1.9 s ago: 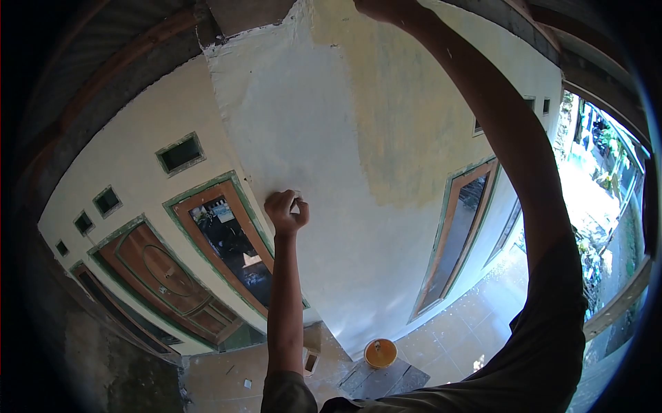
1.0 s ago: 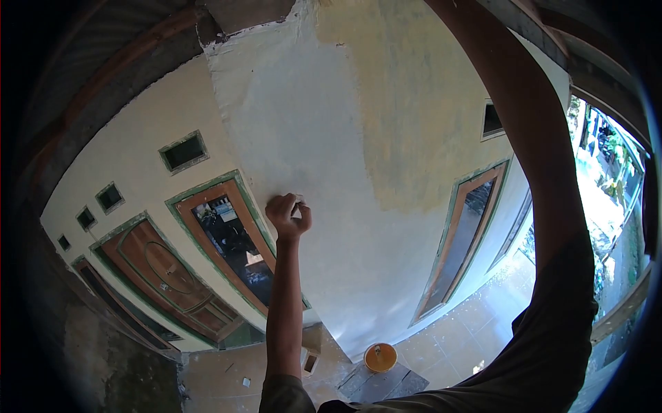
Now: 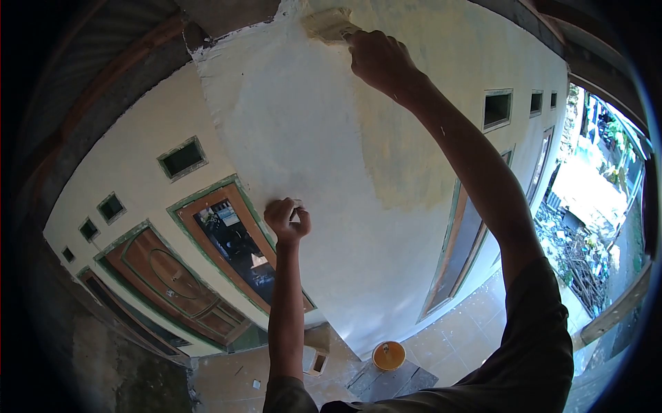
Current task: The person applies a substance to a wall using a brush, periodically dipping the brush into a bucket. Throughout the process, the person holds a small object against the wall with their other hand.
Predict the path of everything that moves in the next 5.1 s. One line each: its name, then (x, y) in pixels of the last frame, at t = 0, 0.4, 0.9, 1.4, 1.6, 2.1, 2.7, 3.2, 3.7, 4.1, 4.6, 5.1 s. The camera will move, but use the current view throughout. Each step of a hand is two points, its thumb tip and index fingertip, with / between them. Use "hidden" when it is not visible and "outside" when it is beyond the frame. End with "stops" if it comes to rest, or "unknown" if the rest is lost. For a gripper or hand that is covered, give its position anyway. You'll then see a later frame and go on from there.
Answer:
wide paint brush: (331, 27) (331, 8) (349, 10) (352, 15) (354, 18) (370, 58) outside (338, 20) (342, 24) (345, 27) (359, 32) (388, 127)
right hand: (359, 52)/(354, 44) (358, 20)/(358, 16) (376, 2)/outside outside (374, 40)/(375, 36) (395, 44)/(399, 42) (345, 1)/outside (360, 11)/(360, 3) unknown

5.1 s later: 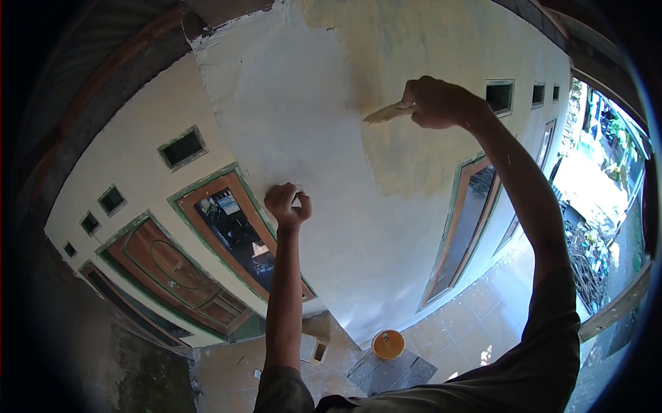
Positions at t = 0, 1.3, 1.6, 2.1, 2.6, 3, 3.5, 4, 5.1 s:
wide paint brush: (387, 113) (363, 78) (348, 58) (340, 52) (338, 41) (339, 41) (358, 120) (369, 202) (372, 161)
right hand: (419, 115)/(408, 102) (381, 113)/(379, 105) (359, 94)/(359, 80) (348, 86)/(348, 72) (352, 71)/(349, 64) (363, 69)/(358, 62) (382, 146)/(381, 143) (384, 199)/(386, 196) (389, 191)/(383, 173)

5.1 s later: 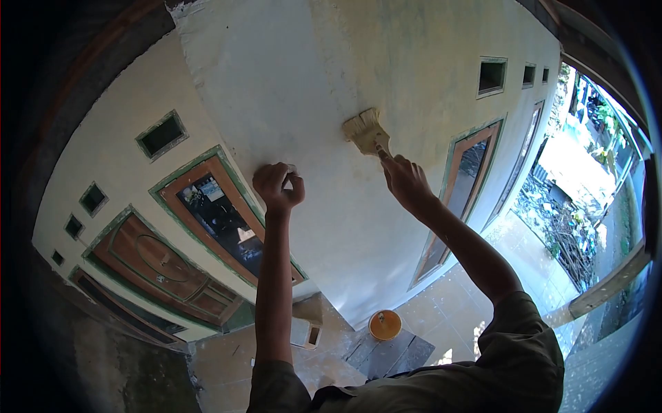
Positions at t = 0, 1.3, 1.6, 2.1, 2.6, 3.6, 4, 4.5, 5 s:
wide paint brush: (368, 135) outside outside outside (335, 110) (358, 85) (337, 5) (356, 119) (398, 254)
right hand: (387, 166)/(380, 148) (346, 12)/outside outside (324, 5)/outside (359, 151)/(352, 129) (388, 86)/(380, 73) (368, 9)/(370, 5) (370, 157)/(366, 139) (408, 267)/(411, 257)

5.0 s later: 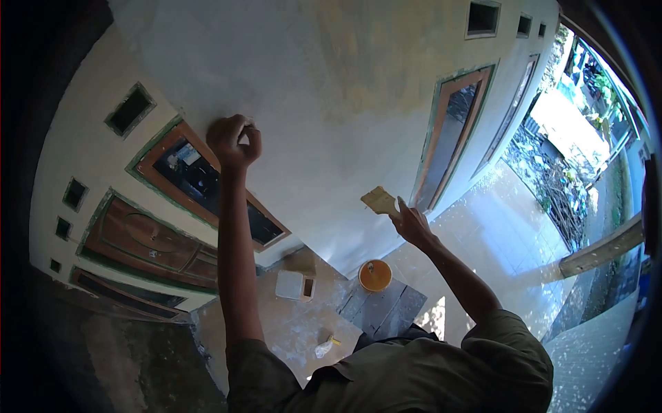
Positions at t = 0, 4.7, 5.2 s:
wide paint brush: (382, 202) (385, 289) (384, 289)
right hand: (392, 216)/(396, 206) (386, 302)/(388, 302) (386, 303)/(388, 305)

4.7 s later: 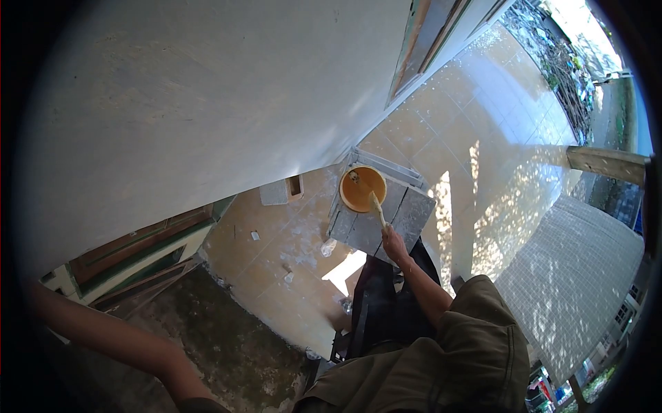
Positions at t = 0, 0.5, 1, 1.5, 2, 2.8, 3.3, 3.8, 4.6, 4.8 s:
wide paint brush: (379, 210) (378, 210) (375, 205) (376, 219) (382, 223) hidden hidden hidden hidden hidden
right hand: (383, 231)/(385, 228) (383, 232)/(386, 232) (386, 230)/(388, 228) (391, 232)/(393, 233) (401, 243)/(405, 232) unknown

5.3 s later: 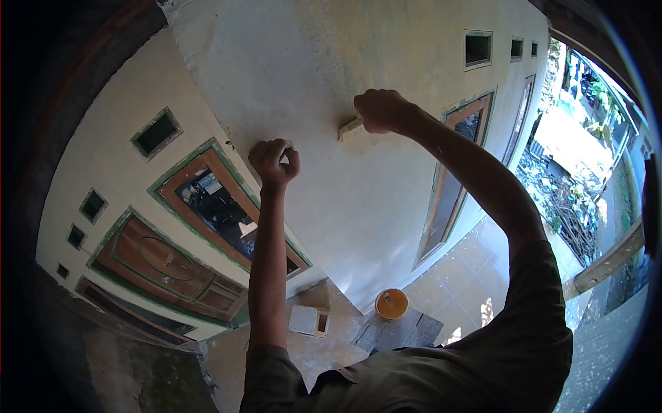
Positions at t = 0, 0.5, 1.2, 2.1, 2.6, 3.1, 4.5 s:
wide paint brush: (351, 128) (357, 122) (366, 113) (356, 48) outside hidden (331, 42)
right hand: (376, 120)/(367, 115) outside (386, 143)/(380, 129) (373, 39)/(369, 34) outside outside (353, 32)/(351, 25)

